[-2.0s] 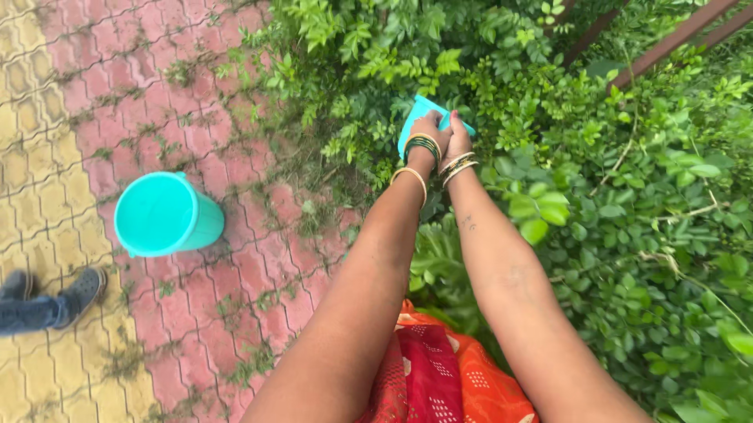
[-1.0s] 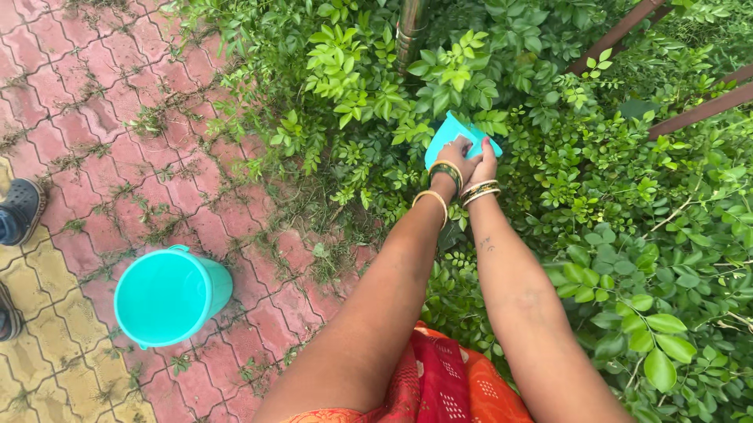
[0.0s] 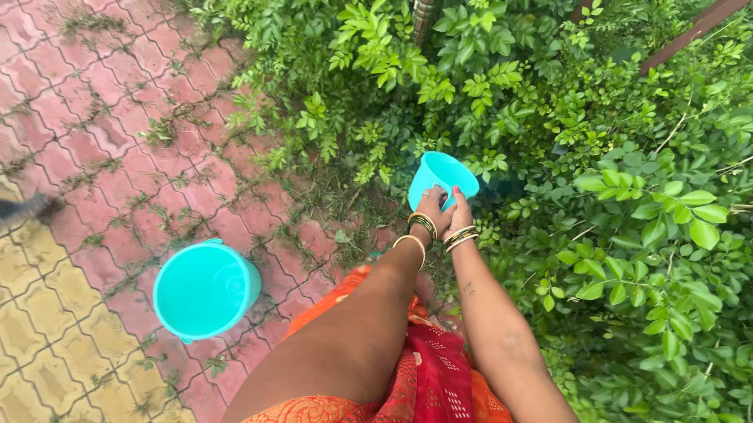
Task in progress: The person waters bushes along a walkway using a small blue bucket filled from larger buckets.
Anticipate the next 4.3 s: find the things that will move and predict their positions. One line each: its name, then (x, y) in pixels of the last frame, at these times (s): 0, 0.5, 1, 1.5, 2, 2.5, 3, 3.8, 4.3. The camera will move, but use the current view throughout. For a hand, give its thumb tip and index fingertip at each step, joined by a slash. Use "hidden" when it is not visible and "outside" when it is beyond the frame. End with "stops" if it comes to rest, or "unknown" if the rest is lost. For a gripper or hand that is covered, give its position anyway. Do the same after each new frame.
small turquoise plastic mug: (441, 182) (398, 147) (364, 94) (363, 73) (358, 99) (330, 120) (316, 84) (292, 18) outside
left hand: (455, 204)/(444, 190) (410, 169)/(399, 157) (385, 103)/(376, 100) (387, 81)/(388, 80) (370, 121)/(361, 113) (343, 141)/(334, 132) (324, 102)/(317, 94) (303, 23)/(304, 28) outside
right hand: (458, 187)/(447, 189) (410, 149)/(403, 156) (381, 84)/(375, 91) (385, 61)/(376, 65) (369, 101)/(363, 107) (340, 116)/(337, 124) (325, 78)/(325, 97) (307, 4)/(294, 13) outside

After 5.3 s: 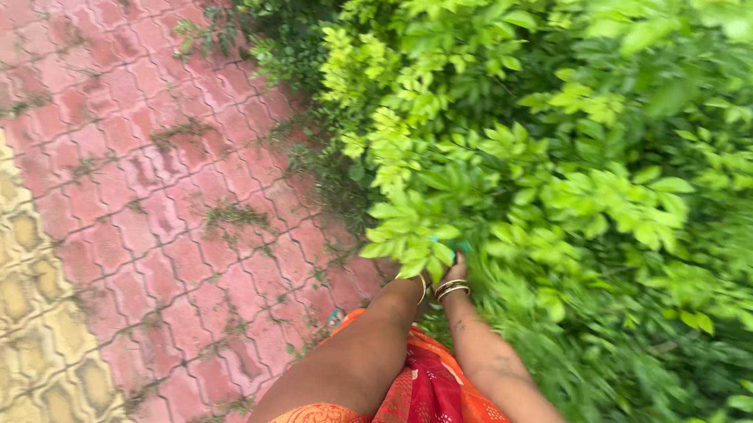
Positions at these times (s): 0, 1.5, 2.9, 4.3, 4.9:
small turquoise plastic mug: (447, 246) (369, 111) (304, 53) outside outside
left hand: (447, 261)/(441, 242) (394, 114)/(389, 115) (308, 60)/(305, 57) (293, 6)/(283, 1) outside
right hand: (450, 233)/(437, 231) (401, 95)/(381, 97) (311, 47)/(302, 57) outside outside

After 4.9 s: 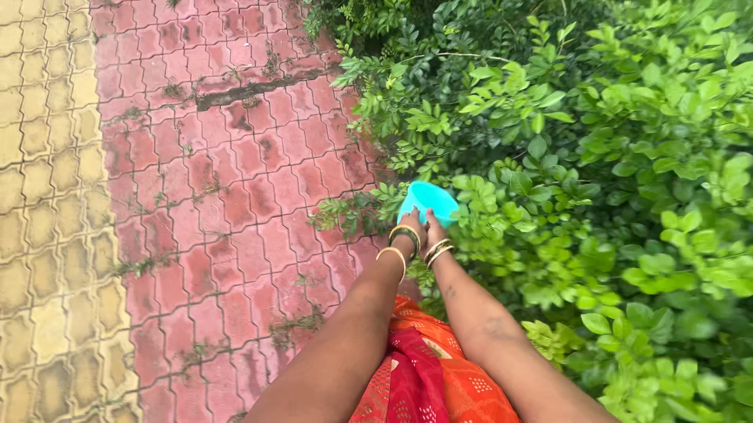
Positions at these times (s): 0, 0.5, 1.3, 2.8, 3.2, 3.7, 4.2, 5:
small turquoise plastic mug: (426, 206) (433, 176) (475, 139) (381, 58) (395, 25) (433, 22) outside outside
left hand: (425, 226)/(414, 207) (435, 190)/(429, 177) (488, 153)/(481, 148) (379, 75)/(379, 65) (411, 44)/(410, 38) (434, 41)/(439, 33) outside outside
right hand: (431, 205)/(418, 210) (444, 174)/(432, 175) (495, 139)/(480, 132) (386, 46)/(380, 58) (416, 16)/(412, 18) (447, 12)/(441, 16) outside outside

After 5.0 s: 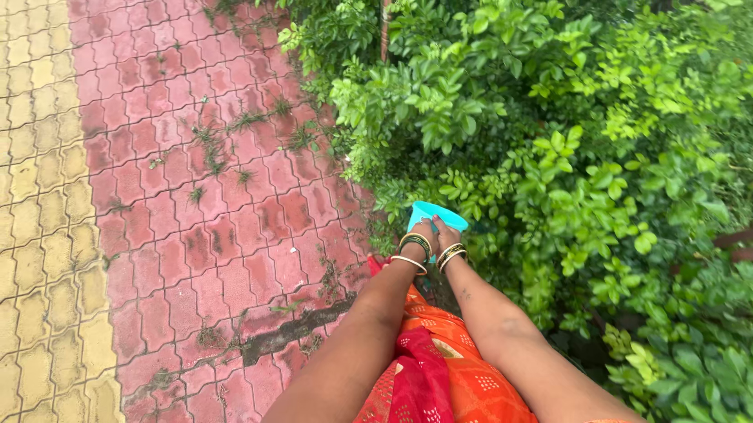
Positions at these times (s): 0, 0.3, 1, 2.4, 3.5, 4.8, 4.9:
small turquoise plastic mug: (433, 220) (432, 188) (456, 165) (343, 96) hidden (279, 2) outside
left hand: (439, 233)/(425, 222) (445, 203)/(434, 194) (473, 176)/(468, 163) (349, 115)/(340, 109) (368, 70)/(369, 65) (277, 17)/(276, 8) (280, 8)/(278, 0)
right hand: (435, 213)/(431, 218) (444, 180)/(439, 183) (481, 154)/(467, 154) (341, 87)/(340, 92) (367, 53)/(368, 64) (277, 1)/(275, 7) outside

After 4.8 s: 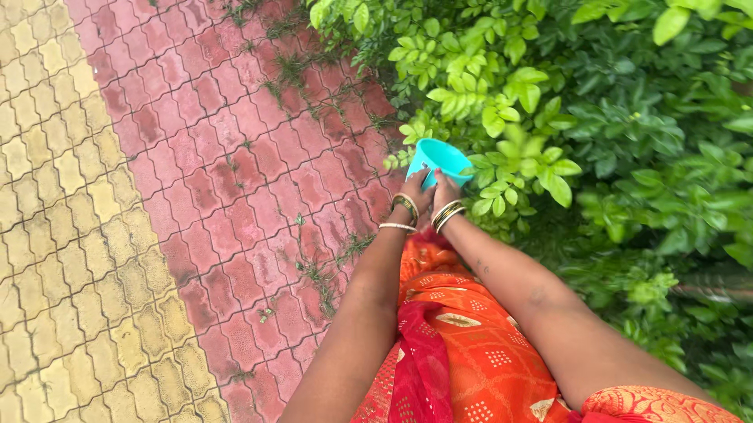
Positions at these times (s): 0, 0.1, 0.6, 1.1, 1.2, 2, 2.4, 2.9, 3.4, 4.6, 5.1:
small turquoise plastic mug: (438, 165) (434, 151) (450, 83) (454, 84) (445, 84) (338, 33) (331, 1) outside outside outside outside
left hand: (437, 186)/(428, 167) (437, 169)/(428, 151) (465, 104)/(468, 92) (456, 92)/(455, 80) (446, 93)/(446, 80) (341, 60)/(337, 45) (336, 29)/(334, 12) outside outside outside outside
right hand: (439, 168)/(434, 174) (440, 148)/(438, 157) (467, 66)/(462, 77) (477, 48)/(471, 57) (462, 51)/(457, 60) (345, 32)/(350, 42) outside/(334, 6) outside outside outside outside

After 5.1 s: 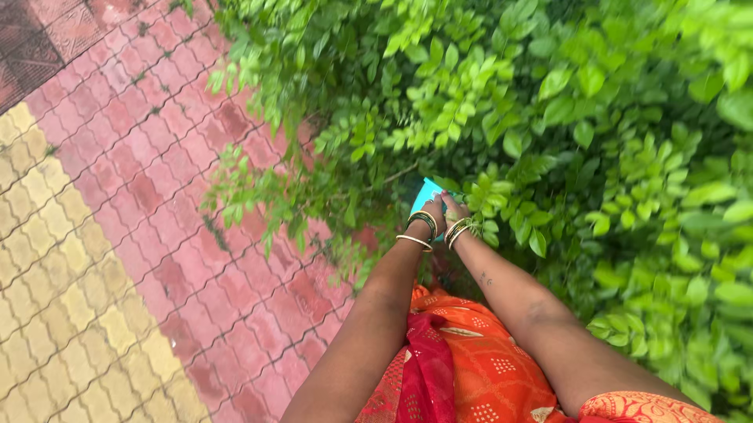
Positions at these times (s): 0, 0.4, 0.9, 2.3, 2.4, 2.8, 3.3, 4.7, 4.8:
small turquoise plastic mug: (432, 199) (443, 178) (429, 168) (332, 95) (324, 87) (322, 78) (273, 90) outside outside
left hand: (448, 219)/(436, 193) (462, 195)/(454, 170) (433, 196)/(431, 171) (340, 118)/(334, 99) (343, 112)/(337, 93) (344, 94)/(338, 83) (290, 99)/(283, 94) (252, 16)/(249, 5) (254, 11)/(253, 4)
right hand: (444, 186)/(441, 194) (464, 156)/(450, 158) (441, 161)/(428, 169) (338, 79)/(335, 95) (332, 70)/(330, 85) (328, 60)/(326, 70) (270, 68)/(271, 76) outside outside

